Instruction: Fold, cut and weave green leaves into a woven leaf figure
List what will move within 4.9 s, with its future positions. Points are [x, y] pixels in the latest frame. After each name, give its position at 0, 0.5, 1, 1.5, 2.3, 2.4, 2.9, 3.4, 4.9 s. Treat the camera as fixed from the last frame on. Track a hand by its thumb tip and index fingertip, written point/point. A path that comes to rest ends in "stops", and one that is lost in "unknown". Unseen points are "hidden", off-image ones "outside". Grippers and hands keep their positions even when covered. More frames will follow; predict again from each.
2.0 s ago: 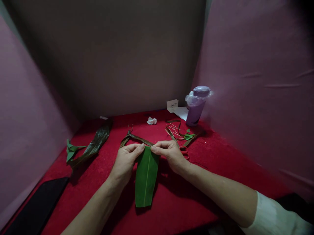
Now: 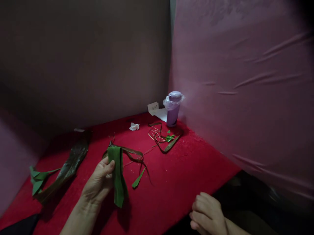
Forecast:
broad green leaf: [117, 174] [119, 174] [117, 175] [122, 175] [127, 170] [127, 170] [130, 170] [128, 171] [128, 168]
left hand: [118, 163]/[117, 158] [120, 164]/[119, 156] [118, 163]/[119, 157] [124, 163]/[124, 157] [129, 166]/[130, 161] [129, 165]/[130, 161] [131, 165]/[131, 161] [131, 164]/[131, 161] [130, 162]/[129, 159]

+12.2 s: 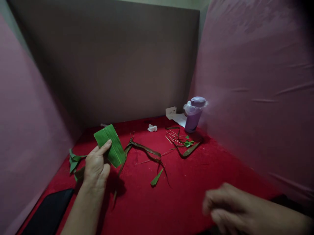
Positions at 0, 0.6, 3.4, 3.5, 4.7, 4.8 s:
broad green leaf: [110, 146] [109, 147] [113, 147] [116, 147] [129, 159] [130, 160]
left hand: [111, 142]/[110, 138] [109, 143]/[107, 140] [114, 143]/[113, 140] [118, 144]/[116, 139] [132, 153]/[133, 150] [132, 153]/[133, 150]

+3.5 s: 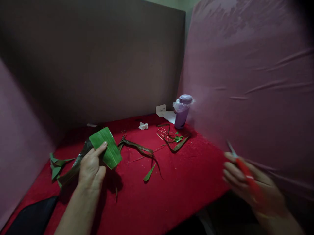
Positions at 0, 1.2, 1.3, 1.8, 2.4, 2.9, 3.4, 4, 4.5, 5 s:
broad green leaf: [106, 148] [121, 158] [121, 159] [121, 160] [123, 161] [124, 161] [124, 163] [124, 163] [122, 166] [126, 168]
red and yellow handled scissors: hidden [157, 153] [158, 152] [159, 151] [159, 151] [157, 152] [157, 157] [158, 158] stops
left hand: [108, 144]/[106, 139] [123, 151]/[124, 148] [124, 151]/[124, 148] [125, 153]/[123, 150] [127, 152]/[125, 151] [128, 157]/[129, 153] [126, 160]/[127, 157] [126, 161]/[127, 159] [125, 164]/[127, 161] [129, 165]/[131, 164]

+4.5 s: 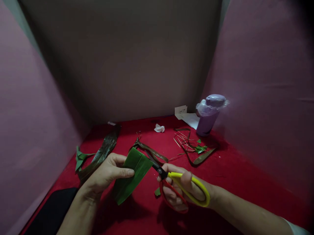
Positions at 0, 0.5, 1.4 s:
broad green leaf: [132, 175] [135, 179] [136, 184]
left hand: [134, 173]/[138, 169] [138, 177]/[141, 173] [140, 182]/[141, 181]

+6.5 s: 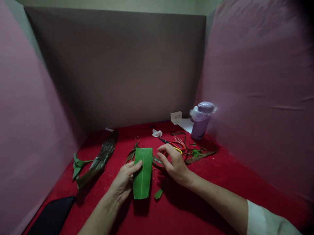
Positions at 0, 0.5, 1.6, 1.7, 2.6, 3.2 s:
broad green leaf: [143, 172] [141, 164] [136, 166] [143, 172] [149, 162] [152, 162]
cut green leaf piece: hidden [154, 171] [157, 192] stops
left hand: [144, 163]/[147, 163] [145, 161]/[150, 159] [136, 158]/[138, 159] [143, 164]/[146, 166] [141, 166]/[141, 162] [137, 166]/[138, 163]
right hand: [159, 155]/[157, 155] [157, 156]/[162, 159] [153, 161]/[153, 156] [154, 160]/[154, 150] [160, 161]/[161, 158] [164, 162]/[163, 156]

